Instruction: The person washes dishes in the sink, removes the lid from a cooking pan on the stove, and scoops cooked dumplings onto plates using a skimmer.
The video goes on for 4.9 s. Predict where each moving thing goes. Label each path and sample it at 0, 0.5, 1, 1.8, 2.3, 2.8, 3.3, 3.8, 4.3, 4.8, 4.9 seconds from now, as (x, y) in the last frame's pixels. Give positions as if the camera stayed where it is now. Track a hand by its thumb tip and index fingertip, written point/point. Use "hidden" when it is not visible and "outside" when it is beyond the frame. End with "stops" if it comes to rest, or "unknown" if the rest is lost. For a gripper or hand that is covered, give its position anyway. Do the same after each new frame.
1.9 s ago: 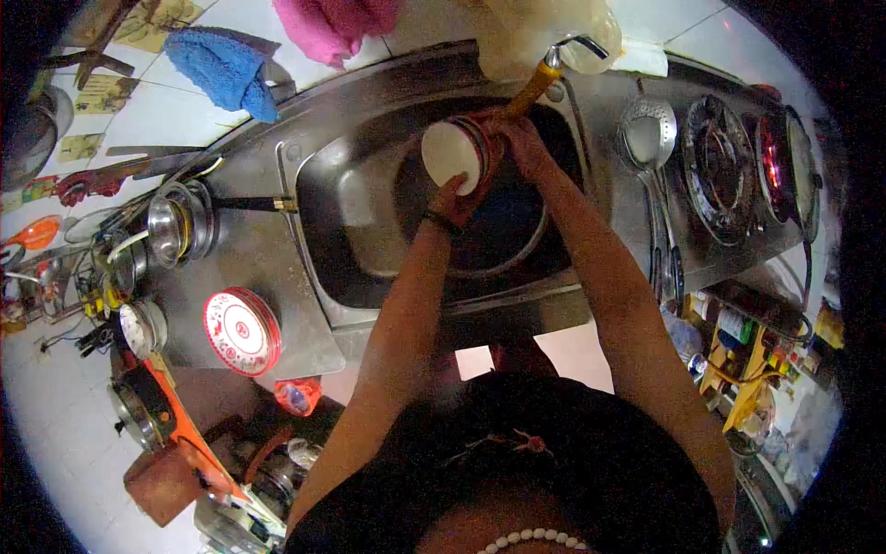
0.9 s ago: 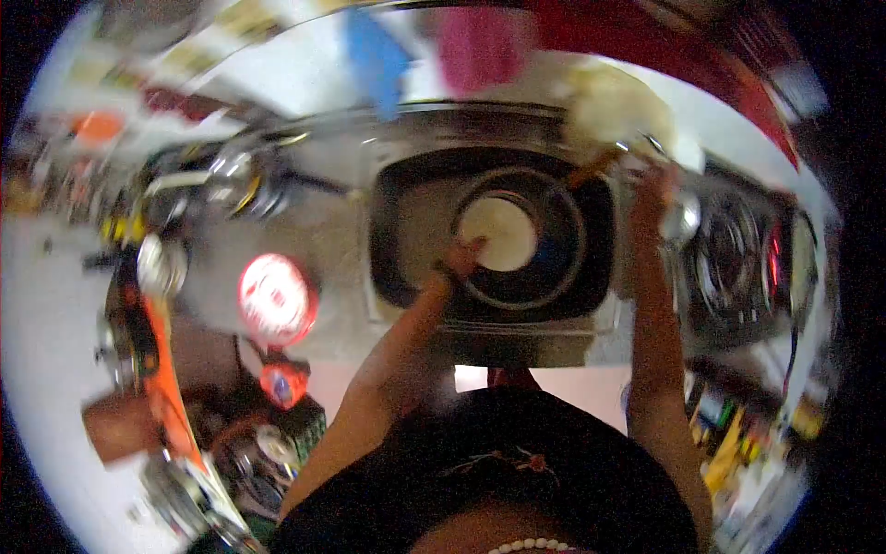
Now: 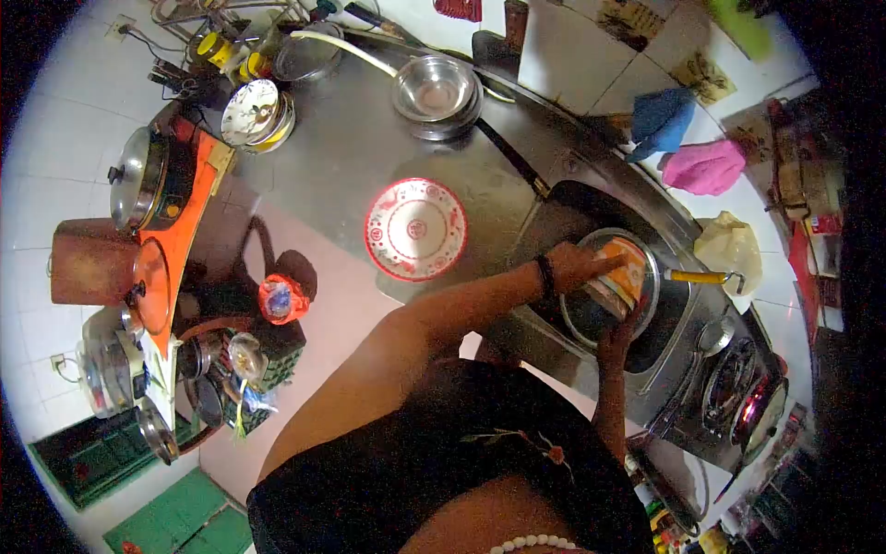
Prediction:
stack of orange and white bowls: (617, 276) (630, 282) (637, 270) (601, 236) (571, 189) (439, 88) (445, 110) stops
small steel bowl: (433, 87) (433, 87) (433, 87) (432, 86) (398, 49) (369, 42) (425, 69) (446, 86) stops
left hand: (590, 280)/(624, 257) (603, 269)/(637, 256) (583, 218)/(594, 170) (409, 97)/(398, 96) (374, 75)/(378, 76) (342, 65)/(345, 68) (396, 80)/(393, 84) (388, 90)/(389, 103) (530, 236)/(525, 222) (599, 331)/(599, 303) (605, 341)/(610, 314)
right hand: (617, 314)/(640, 293) (638, 305)/(657, 295) (643, 279)/(659, 273) (608, 256)/(619, 247) (583, 204)/(593, 199) (460, 100)/(464, 96) (467, 101)/(470, 114) (575, 223)/(561, 223) (625, 326)/(625, 318) (668, 388)/(659, 373) (661, 383)/(657, 368)

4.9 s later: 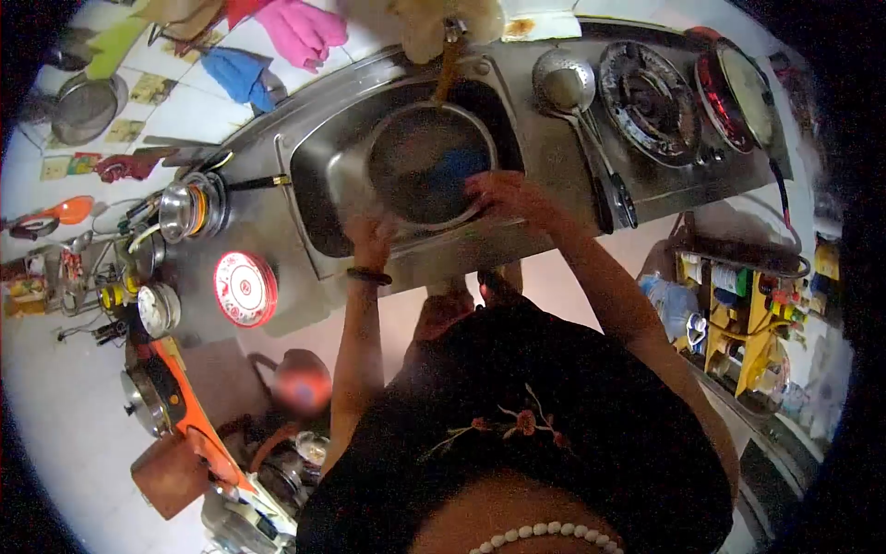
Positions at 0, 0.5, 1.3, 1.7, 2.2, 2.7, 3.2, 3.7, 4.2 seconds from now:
glass pan lid with black knob: (745, 93) (745, 93) (745, 93) (745, 93) (756, 100) (760, 101) (784, 97) (752, 93) (750, 93)
left hand: (397, 224)/(380, 201) (404, 231)/(397, 211) (516, 193)/(507, 175) (564, 166)/(557, 146) (608, 188)/(596, 170) (676, 171)/(666, 155) (677, 181)/(670, 166) stops
right hand: (484, 197)/(474, 187) (549, 214)/(548, 202) (660, 217)/(646, 206) (754, 180)/(748, 168) (769, 100)/(773, 92) (776, 100)/(777, 93) (799, 99)/(798, 98) (760, 86)/(763, 75) (758, 89)/(760, 78)

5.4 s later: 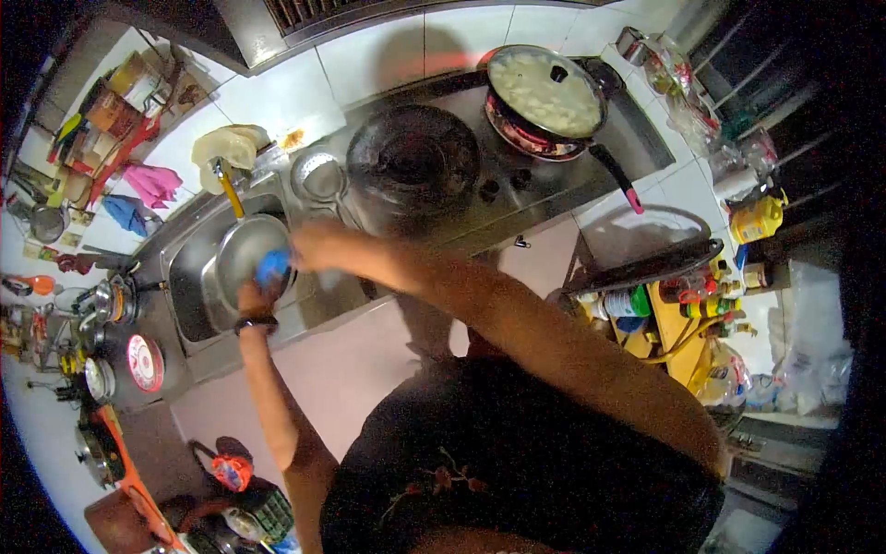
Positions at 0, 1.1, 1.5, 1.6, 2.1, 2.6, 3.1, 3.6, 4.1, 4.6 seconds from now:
left hand: (273, 284)/(262, 265) (119, 524)/(89, 481) (134, 543)/(102, 501) (140, 539)/(110, 498) (212, 501)/(196, 463) (215, 502)/(197, 460) (224, 458)/(219, 434) (274, 390)/(268, 383) (288, 383)/(280, 373) (337, 397)/(325, 388)
right hand: (289, 262)/(288, 251) (521, 224)/(523, 212) (522, 176)/(525, 165) (521, 171)/(523, 162) (536, 168)/(534, 169) (535, 169)/(536, 176) (530, 188)/(522, 181) (531, 260)/(535, 237) (469, 260)/(459, 256) (445, 309)/(442, 303)

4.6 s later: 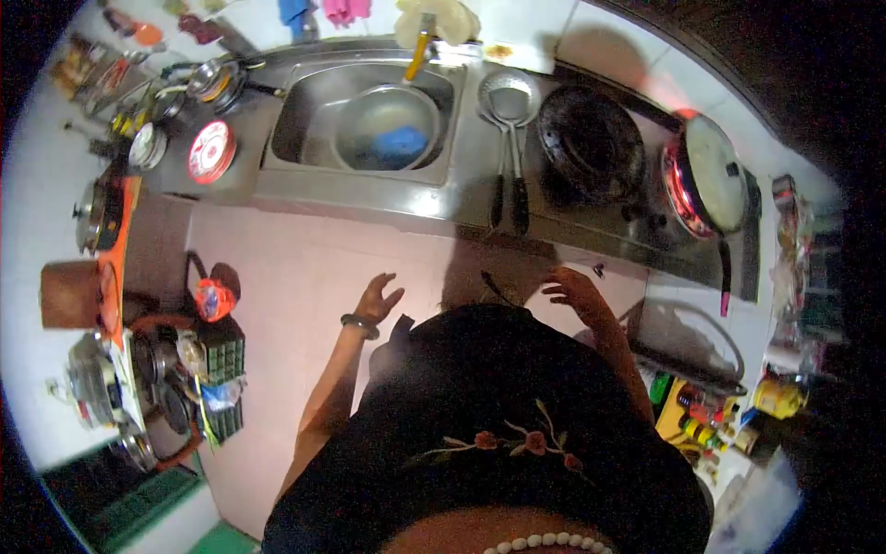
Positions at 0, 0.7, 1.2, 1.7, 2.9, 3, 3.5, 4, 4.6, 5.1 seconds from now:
blue towel: (295, 14) (295, 14) (295, 14) (293, 3) (372, 78) (432, 125) (598, 188) (604, 173) (617, 203) (616, 202)
left hand: (401, 292)/(393, 276) (436, 257)/(427, 237) (378, 142)/(368, 131) (277, 12)/(271, 11) (364, 79)/(373, 60) (421, 136)/(437, 112) (600, 133)/(626, 141) (593, 145)/(618, 162) (611, 181)/(614, 183) (602, 186)/(616, 188)
right hand: (563, 278)/(554, 272) (570, 299)/(568, 287) (555, 226)/(550, 214) (448, 204)/(457, 195) (443, 139)/(436, 135) (462, 133)/(441, 132) (621, 180)/(594, 171) (654, 187)/(643, 182) (729, 162)/(737, 165) (749, 165)/(755, 170)

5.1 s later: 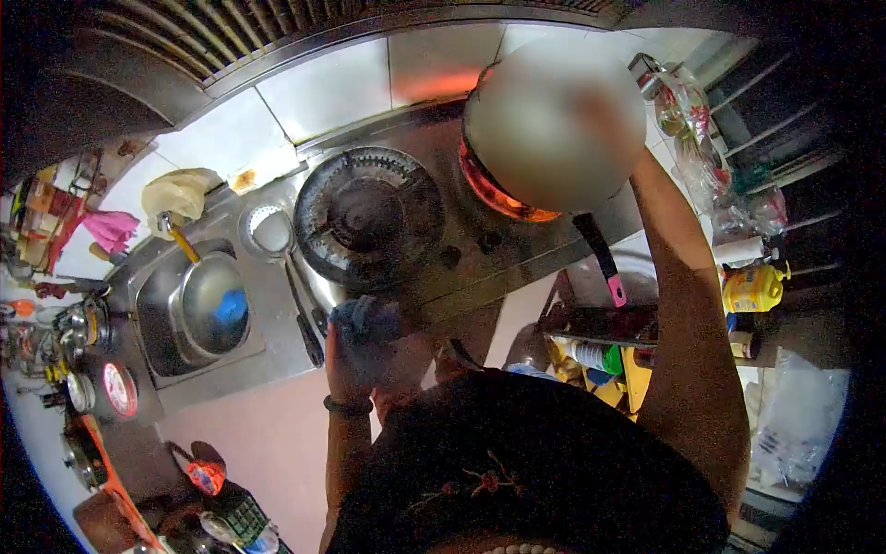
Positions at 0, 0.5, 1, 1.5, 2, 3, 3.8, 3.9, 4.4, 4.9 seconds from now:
glass pan lid with black knob: (551, 132) (539, 138) (538, 140) (540, 140) (539, 140) (544, 142) (552, 134) (574, 132) (677, 222) (628, 223)
blue towel: (365, 330) (340, 341) (336, 334) (337, 329) (154, 342) (440, 362) (414, 370) (423, 368) (499, 327) (134, 193)
left hand: (338, 326)/(364, 306) (309, 337)/(342, 317) (305, 333)/(338, 310) (305, 332)/(336, 310) (148, 358)/(148, 326) (430, 364)/(424, 336) (410, 364)/(407, 346) (414, 368)/(410, 347) (399, 291)/(398, 294) (132, 214)/(152, 173)
right hand: (563, 103)/(579, 99) (554, 110)/(569, 102) (550, 113)/(562, 110) (551, 119)/(565, 112) (549, 114)/(562, 109) (557, 117)/(571, 109) (572, 104)/(584, 103) (597, 104)/(605, 108) (688, 209)/(690, 223) (636, 211)/(645, 219)

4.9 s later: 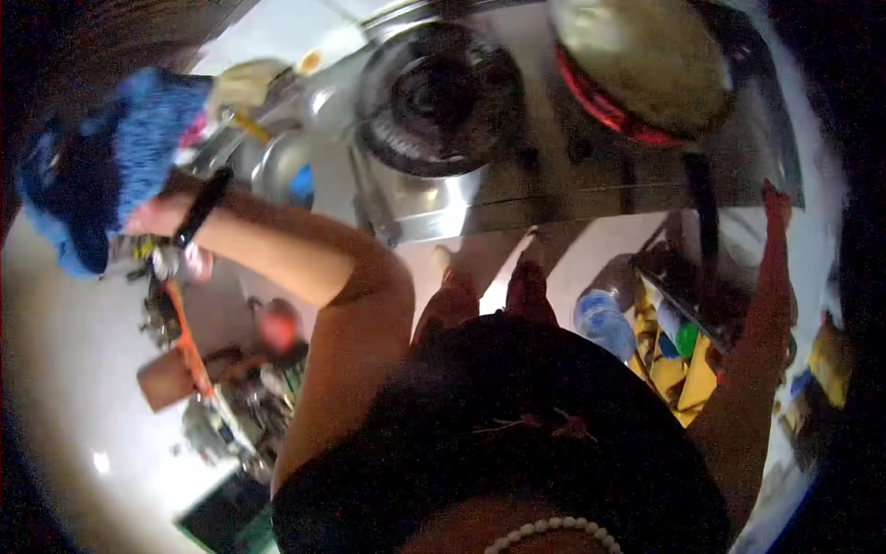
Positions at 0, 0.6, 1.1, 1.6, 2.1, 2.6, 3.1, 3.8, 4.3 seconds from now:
glass pan lid with black knob: (755, 194) (737, 175) stops
blue towel: (104, 159) (40, 297) (78, 369) (107, 423) (131, 447) (200, 512) (227, 528) (164, 464) (230, 313)
left hand: (119, 164)/(136, 120) (101, 215)/(112, 179) (101, 293)/(101, 262) (133, 343)/(132, 321) (137, 420)/(130, 404) (197, 467)/(192, 453) (206, 479)/(201, 467) (150, 404)/(146, 390) (208, 312)/(215, 302)
right hand: (768, 184)/(775, 199) (773, 236)/(777, 233) (255, 310)/(244, 290) (209, 357)/(204, 343) (207, 396)/(212, 389) (253, 444)/(264, 449) (266, 449)/(279, 453) (224, 400)/(243, 409) (241, 341)/(228, 317)

